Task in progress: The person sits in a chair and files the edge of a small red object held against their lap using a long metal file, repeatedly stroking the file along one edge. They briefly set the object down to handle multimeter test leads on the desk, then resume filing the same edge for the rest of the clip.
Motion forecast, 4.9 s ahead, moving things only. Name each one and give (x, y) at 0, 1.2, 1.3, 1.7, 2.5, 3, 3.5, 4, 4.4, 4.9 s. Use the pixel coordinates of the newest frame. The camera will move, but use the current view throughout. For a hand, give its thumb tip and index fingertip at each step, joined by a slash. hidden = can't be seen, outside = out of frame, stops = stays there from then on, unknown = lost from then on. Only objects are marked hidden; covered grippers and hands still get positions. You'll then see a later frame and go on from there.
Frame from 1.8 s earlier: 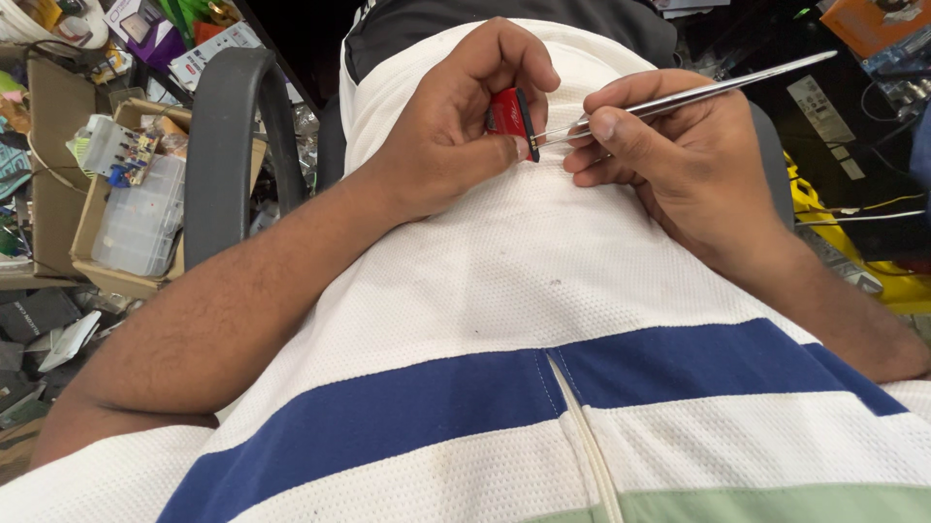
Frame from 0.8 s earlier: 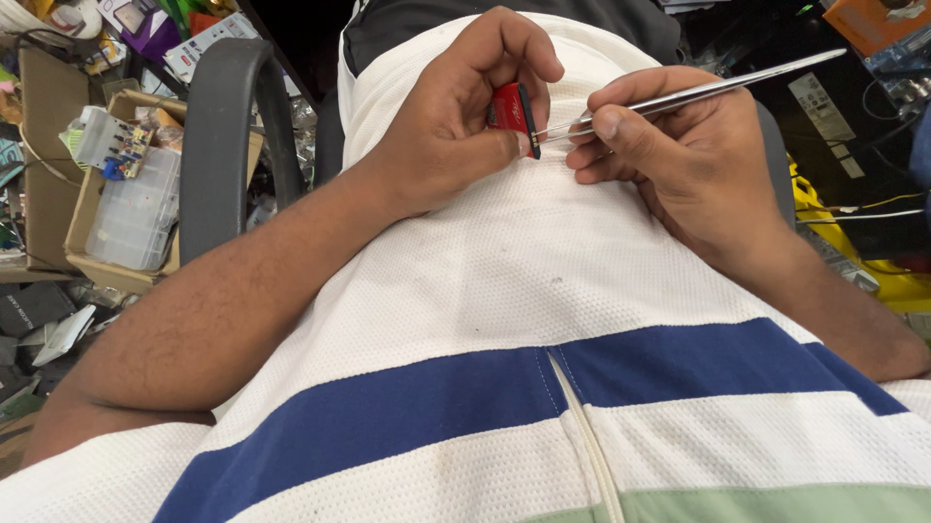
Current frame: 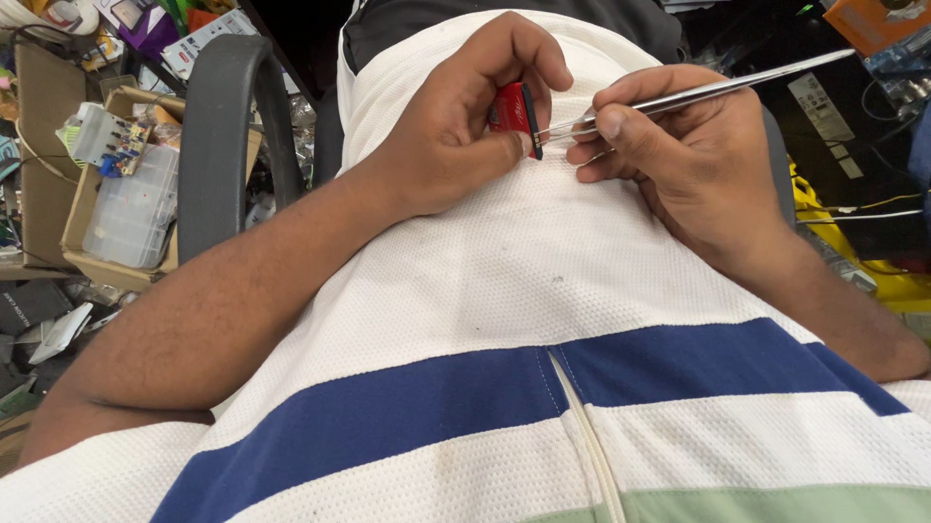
left hand: (509, 144)/(547, 92) (508, 141)/(542, 91) (508, 142)/(543, 92) (511, 143)/(546, 91) (510, 144)/(546, 91) (514, 139)/(543, 91) (523, 146)/(543, 97) (526, 136)/(548, 96) stops

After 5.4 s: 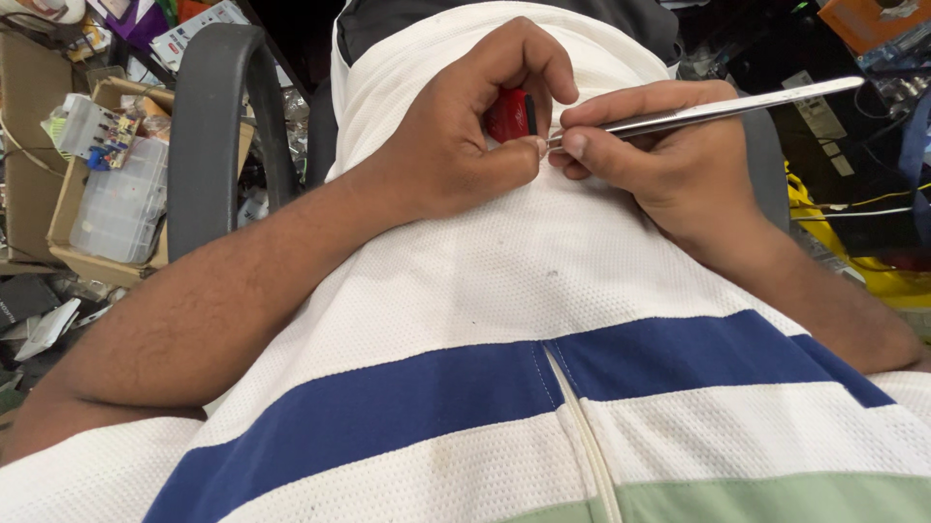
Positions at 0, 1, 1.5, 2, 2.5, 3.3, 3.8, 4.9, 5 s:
small red phone battery: (511, 119) (524, 111) (529, 117) (525, 116) (520, 118) (511, 117) (511, 116) (517, 119) (517, 121)
long metal tweezers: (704, 112) (699, 101) (718, 101) stops
left hand: (527, 145)/(551, 107) (544, 133)/(550, 67) (548, 140)/(559, 77) (545, 138)/(558, 79) (538, 140)/(555, 85) (539, 139)/(544, 84) (544, 138)/(539, 68) (549, 142)/(546, 57) (544, 145)/(541, 59)
right hand: (579, 134)/(568, 118) (600, 136)/(612, 109) (599, 127)/(616, 121) (591, 125)/(607, 116) (585, 130)/(605, 125) (567, 136)/(586, 130) (566, 134)/(589, 134) (569, 135)/(592, 132) (571, 136)/(598, 140)

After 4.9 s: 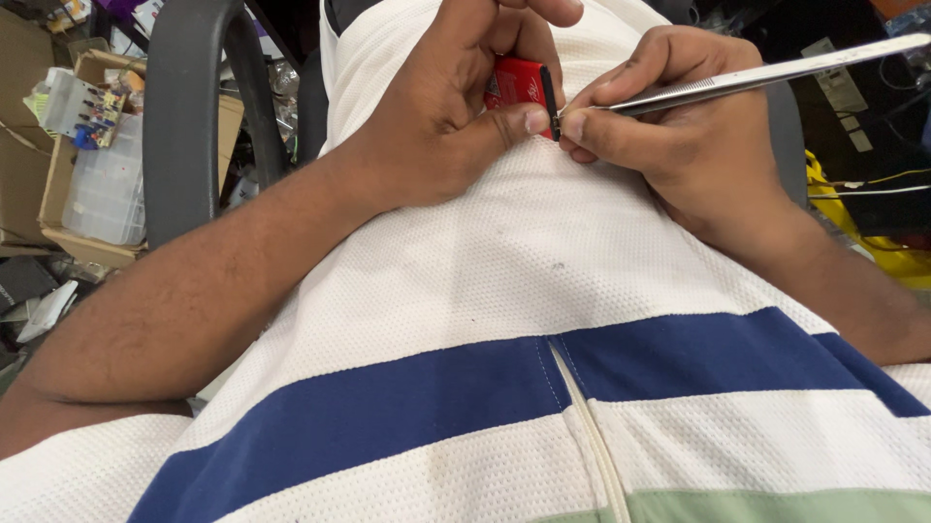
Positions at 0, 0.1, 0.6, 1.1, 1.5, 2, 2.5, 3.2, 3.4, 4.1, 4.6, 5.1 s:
left hand: (556, 120)/(557, 25) (550, 123)/(551, 27) (545, 118)/(546, 48) (551, 114)/(538, 57) (552, 115)/(541, 50) (544, 122)/(536, 61) (546, 116)/(528, 69) (544, 118)/(533, 51) (543, 119)/(530, 48) (541, 111)/(533, 49) (542, 110)/(531, 45) (544, 113)/(532, 56)

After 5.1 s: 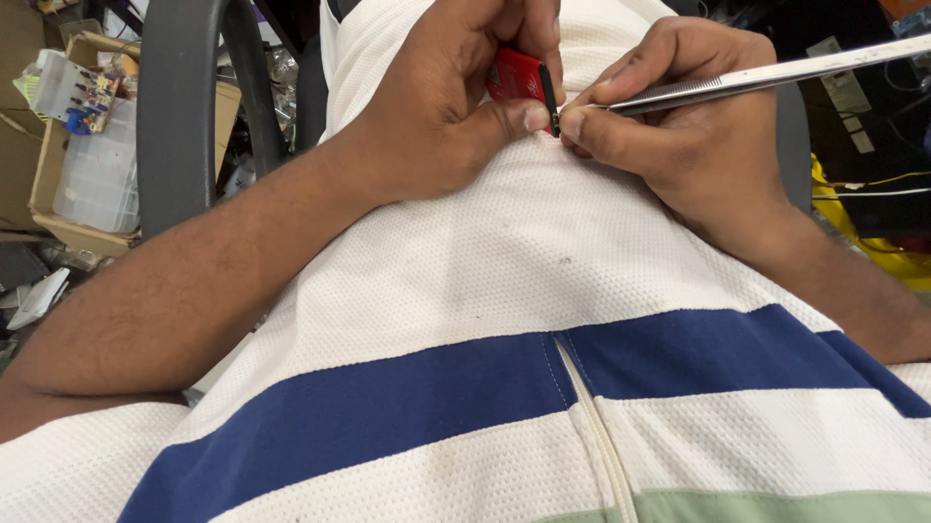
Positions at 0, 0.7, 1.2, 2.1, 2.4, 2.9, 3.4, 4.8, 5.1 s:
long metal tweezers: (754, 77) (751, 83) (751, 82) (752, 78) (733, 79) (732, 79) (739, 82) (744, 84) (747, 84)
left hand: (553, 111)/(544, 54) (551, 114)/(547, 55) (552, 116)/(548, 54) (546, 121)/(540, 53) (534, 119)/(531, 55) (536, 119)/(532, 58) stops
right hand: (573, 112)/(606, 109) (571, 119)/(605, 115) (572, 120)/(604, 113) (576, 121)/(604, 112) (563, 123)/(587, 117) (566, 120)/(587, 115) (569, 118)/(593, 113) (569, 120)/(595, 117) (572, 117)/(600, 116)

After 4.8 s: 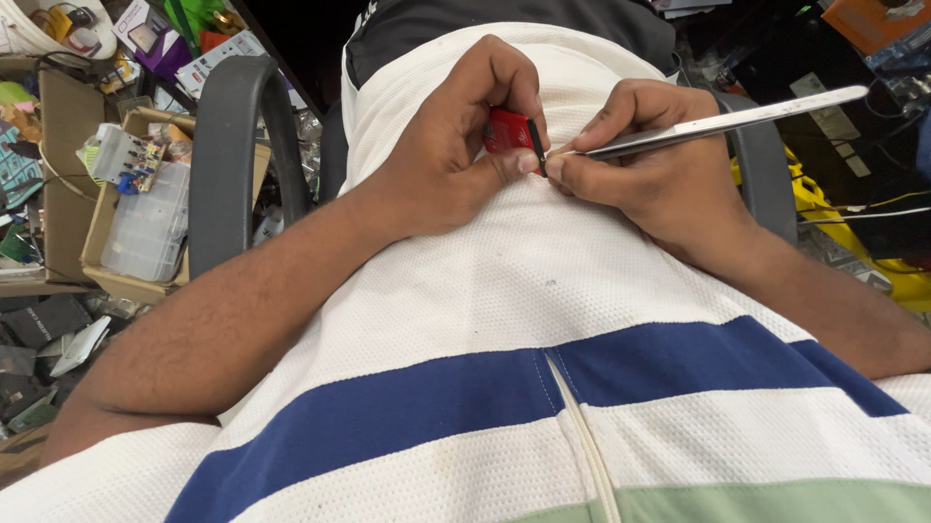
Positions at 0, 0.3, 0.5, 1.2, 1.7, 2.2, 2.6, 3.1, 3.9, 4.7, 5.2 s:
long metal tweezers: (707, 125) (710, 125) (710, 129) (711, 127) (711, 125) (712, 127) (706, 119) (698, 122) (693, 132) (690, 133) (686, 126)
left hand: (532, 162)/(522, 116) (532, 163)/(522, 116) (534, 161)/(526, 115) (531, 160)/(522, 115) (538, 160)/(524, 115) (548, 179)/(535, 140) (556, 175)/(536, 133) (549, 169)/(535, 120) (544, 178)/(532, 119) (532, 177)/(530, 127) (528, 170)/(529, 125)
right hand: (555, 163)/(578, 159) (558, 160)/(582, 158) (559, 161)/(584, 158) (557, 157)/(581, 156) (559, 157)/(580, 157) (558, 162)/(581, 154) (572, 153)/(585, 147) (575, 154)/(579, 147) (584, 158)/(582, 151) (584, 156)/(582, 149) (582, 146)/(576, 141)

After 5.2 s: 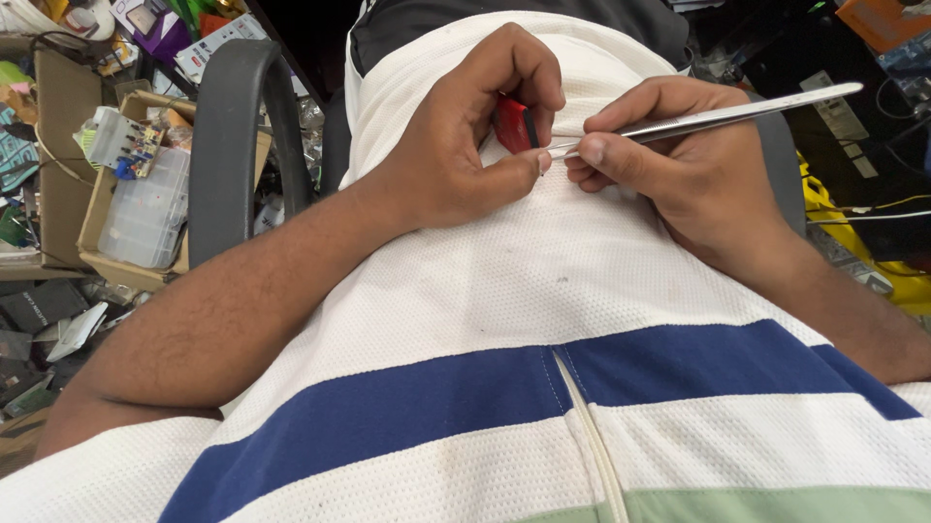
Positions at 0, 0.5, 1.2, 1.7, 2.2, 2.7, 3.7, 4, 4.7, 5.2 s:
left hand: (538, 160)/(541, 114) (509, 158)/(541, 115) (517, 164)/(543, 121) (512, 154)/(545, 111) (520, 152)/(550, 111) (515, 155)/(548, 113) (553, 155)/(552, 110) (556, 155)/(559, 108) (549, 153)/(569, 115) (548, 152)/(563, 120)
right hand: (595, 137)/(588, 131) (597, 136)/(593, 127) (596, 151)/(592, 141) (600, 145)/(599, 141) (606, 145)/(608, 139) (597, 148)/(596, 137) (601, 142)/(600, 131) (605, 139)/(604, 124) (602, 136)/(596, 123) (600, 135)/(593, 126)

